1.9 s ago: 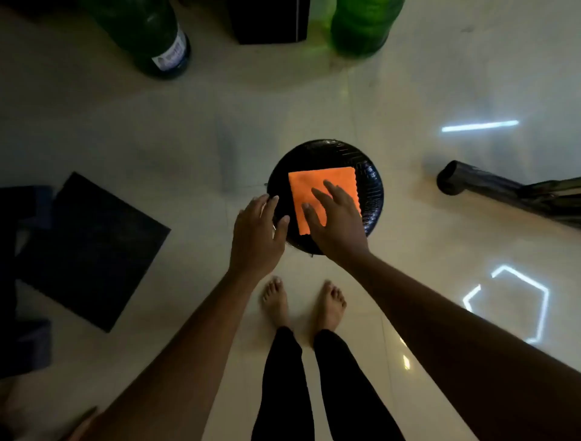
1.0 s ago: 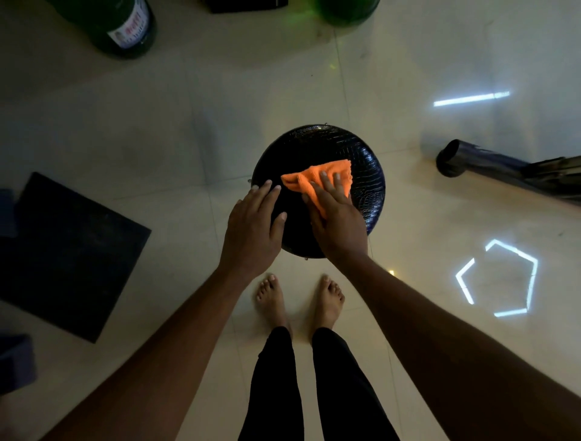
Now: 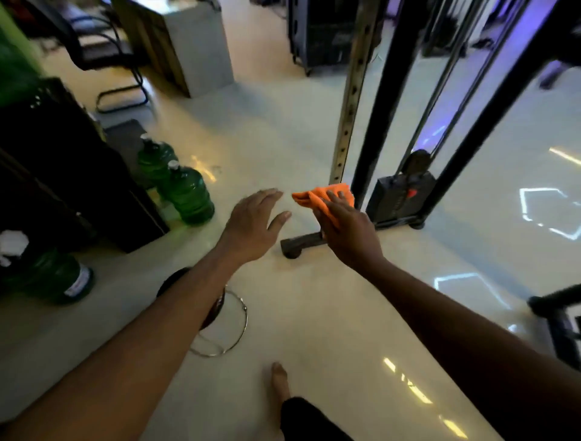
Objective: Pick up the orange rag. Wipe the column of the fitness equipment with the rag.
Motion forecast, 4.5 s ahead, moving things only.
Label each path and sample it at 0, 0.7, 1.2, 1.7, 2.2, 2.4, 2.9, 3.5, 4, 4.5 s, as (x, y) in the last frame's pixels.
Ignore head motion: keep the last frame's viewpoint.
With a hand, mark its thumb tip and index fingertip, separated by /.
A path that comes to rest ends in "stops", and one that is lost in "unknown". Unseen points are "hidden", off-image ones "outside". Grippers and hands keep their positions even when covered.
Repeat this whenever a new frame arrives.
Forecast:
orange rag: (327, 198) outside hidden hidden outside outside outside outside outside outside
left hand: (288, 210)/(281, 190) outside unknown
right hand: (318, 211)/(315, 191) outside unknown

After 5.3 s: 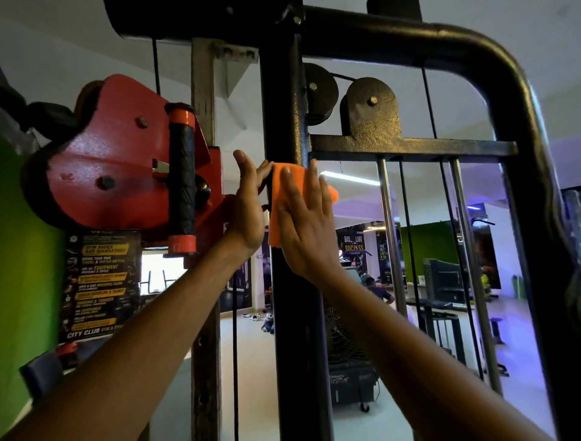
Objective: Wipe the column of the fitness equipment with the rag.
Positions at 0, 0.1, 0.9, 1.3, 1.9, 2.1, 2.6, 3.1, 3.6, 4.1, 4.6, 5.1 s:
orange rag: (301, 202) (300, 215) (298, 217) (300, 221) (298, 275) (298, 279) (290, 300) (291, 295) (291, 268) (292, 275) (291, 318) (295, 368)
left hand: (240, 163)/(271, 159) (243, 171)/(274, 167) (239, 176)/(273, 173) (248, 182)/(275, 180) (238, 199)/(272, 193) (234, 205)/(270, 199) (229, 226)/(268, 221) (231, 225)/(268, 225) (238, 213)/(275, 223) (241, 209)/(275, 223) (243, 223)/(272, 224) (254, 270)/(271, 253)
right hand: (283, 202)/(294, 166) (282, 223)/(292, 185) (286, 219)/(298, 184) (288, 221)/(301, 185) (281, 286)/(294, 246) (287, 288)/(293, 246) (279, 296)/(304, 257) (276, 284)/(313, 246) (284, 256)/(315, 222) (282, 272)/(306, 232) (266, 351)/(296, 296) (281, 387)/(315, 339)

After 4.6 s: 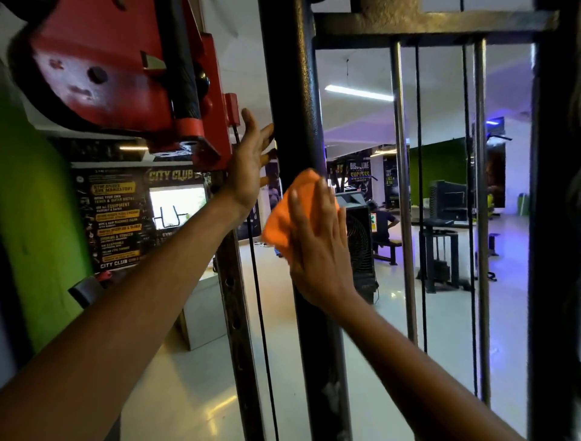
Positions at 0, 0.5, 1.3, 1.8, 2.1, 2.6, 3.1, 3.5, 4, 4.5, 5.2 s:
orange rag: (300, 214) (305, 255) (315, 260) (316, 285) (318, 273) (318, 291) (320, 288) (325, 322) (327, 338) (325, 366) (328, 401)
left hand: (247, 116)/(276, 124) (262, 167)/(277, 153) (293, 206)/(280, 179) (292, 226)/(286, 197) (276, 221)/(290, 213) (291, 247)/(290, 230) (297, 264)/(294, 245) (297, 277)/(297, 260) (298, 290)/(296, 275) (297, 311)/(305, 299) (302, 351)/(303, 334)
right hand: (279, 243)/(304, 193) (294, 270)/(323, 230) (301, 270)/(316, 236) (304, 303)/(315, 265) (296, 269)/(314, 243) (304, 288)/(323, 256) (314, 284)/(333, 253) (309, 325)/(324, 292) (313, 340)/(327, 308) (315, 364)/(336, 335) (315, 406)/(341, 378)

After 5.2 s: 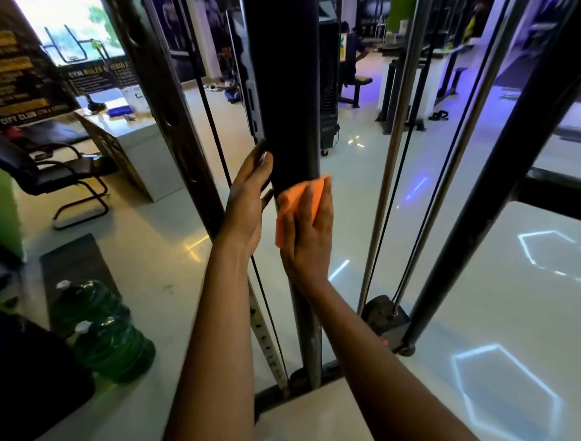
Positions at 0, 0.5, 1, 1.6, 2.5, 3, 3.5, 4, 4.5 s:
orange rag: (301, 207) (299, 200) (301, 194) (304, 221) (311, 256) (317, 265) (316, 262) (313, 269) (310, 290)
left hand: (271, 156)/(271, 140) (271, 178)/(275, 162) (259, 186)/(274, 170) (270, 213)/(282, 204) (279, 220)/(284, 208) (283, 225)/(285, 211) (288, 238)/(289, 229) (292, 249)/(288, 242) (290, 268)/(291, 257)
right hand: (286, 214)/(317, 182) (284, 205)/(313, 174) (280, 201)/(314, 167) (285, 229)/(318, 196) (294, 266)/(319, 233) (304, 278)/(320, 244) (303, 275)/(324, 239) (302, 283)/(323, 249) (296, 304)/(318, 278)

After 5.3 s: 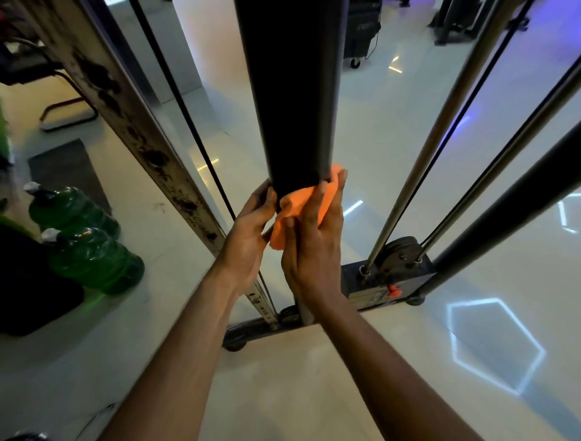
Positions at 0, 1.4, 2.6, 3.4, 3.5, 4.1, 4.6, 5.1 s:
orange rag: (307, 205) (309, 265) (310, 301) (311, 291) (311, 302) (310, 309) (310, 311) (310, 314)
left hand: (277, 194)/(286, 180) (285, 235)/(294, 220) (290, 258)/(293, 240) (291, 273)/(299, 265) (291, 276)/(298, 265) (295, 286)/(300, 275) (295, 291)/(298, 279) (294, 295)/(298, 283)
right hand: (286, 215)/(331, 181) (297, 266)/(319, 245) (300, 305)/(316, 287) (302, 295)/(320, 278) (301, 306)/(316, 290) (302, 313)/(317, 297) (302, 312)/(318, 297) (301, 317)/(315, 300)

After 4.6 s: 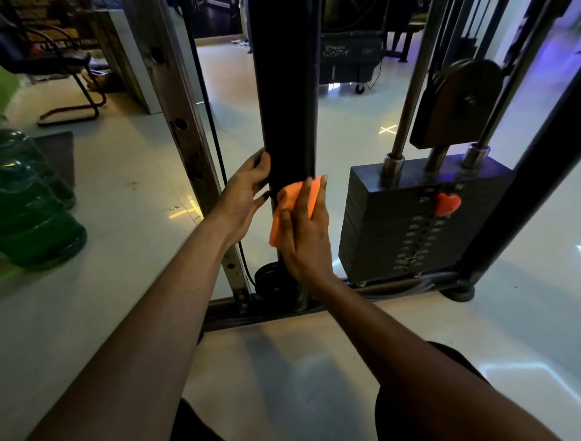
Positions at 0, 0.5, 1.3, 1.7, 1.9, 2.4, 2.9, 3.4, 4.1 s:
orange rag: (296, 207) (297, 231) (298, 219) (295, 221) (297, 246) (299, 260) (300, 283) (311, 300) (309, 300)
left hand: (268, 157)/(278, 148) (270, 180)/(278, 172) (272, 186)/(279, 184) (276, 201)/(282, 195) (274, 205)/(279, 197) (280, 223)/(284, 218) (283, 249)/(281, 235) (280, 289)/(273, 261) (273, 310)/(266, 289)
right hand: (281, 211)/(312, 175) (280, 236)/(308, 203) (288, 224)/(315, 194) (283, 225)/(315, 199) (281, 255)/(306, 224) (285, 271)/(305, 243) (289, 294)/(307, 269) (302, 316)/(311, 290) (294, 305)/(318, 290)

